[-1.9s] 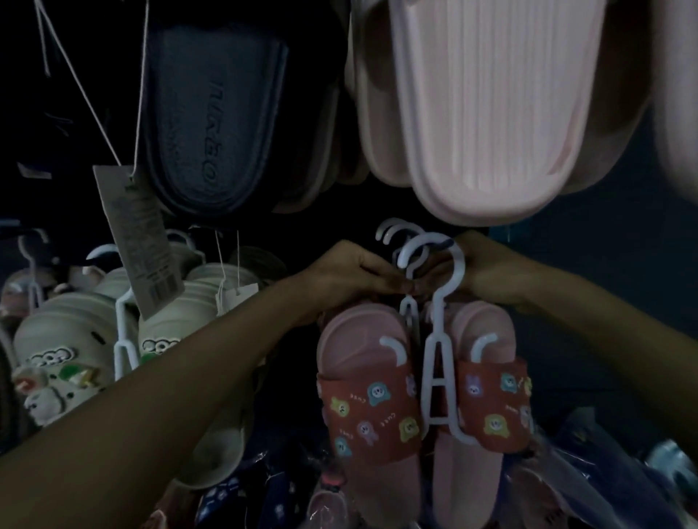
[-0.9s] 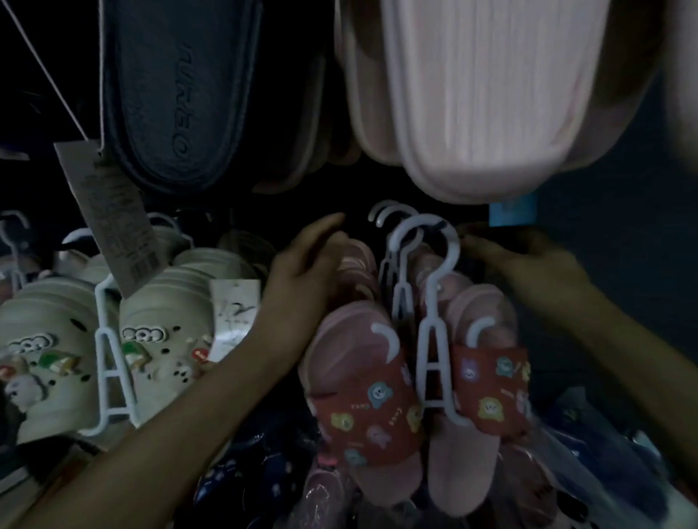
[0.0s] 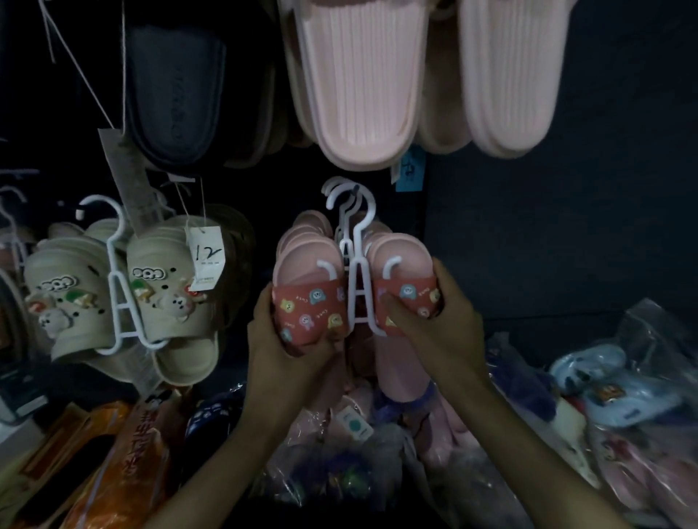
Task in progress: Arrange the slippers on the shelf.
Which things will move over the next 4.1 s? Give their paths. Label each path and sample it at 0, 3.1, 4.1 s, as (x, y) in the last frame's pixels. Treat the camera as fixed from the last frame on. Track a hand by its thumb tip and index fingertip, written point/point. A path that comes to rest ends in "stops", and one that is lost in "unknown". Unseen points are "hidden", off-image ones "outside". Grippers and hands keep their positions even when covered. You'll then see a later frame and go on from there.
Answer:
pink children's slippers with red cartoon straps on a white hanger: (356, 311) (362, 316) (320, 315)
left hand: (342, 337)/(279, 279) (313, 205)/(310, 191) (2, 467)/(50, 258)
right hand: (384, 296)/(413, 260) (383, 205)/(388, 194) (95, 478)/(215, 233)

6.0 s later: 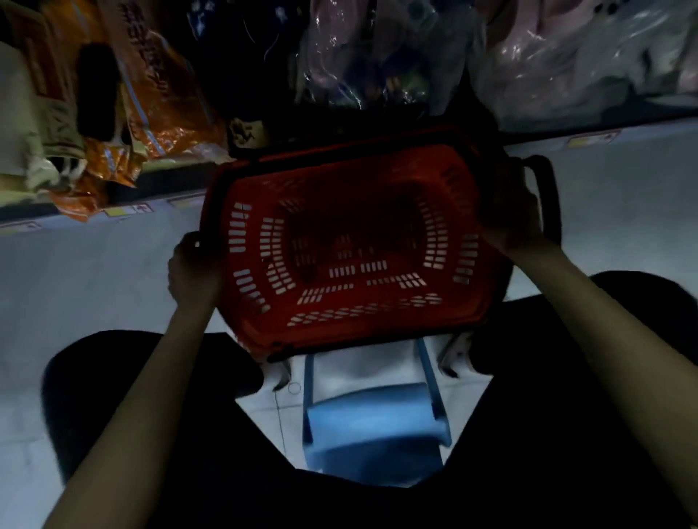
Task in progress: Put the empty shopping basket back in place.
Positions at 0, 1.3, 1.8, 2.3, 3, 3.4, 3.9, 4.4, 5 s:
red plastic shopping basket: (354, 245) outside outside hidden hidden hidden outside outside outside

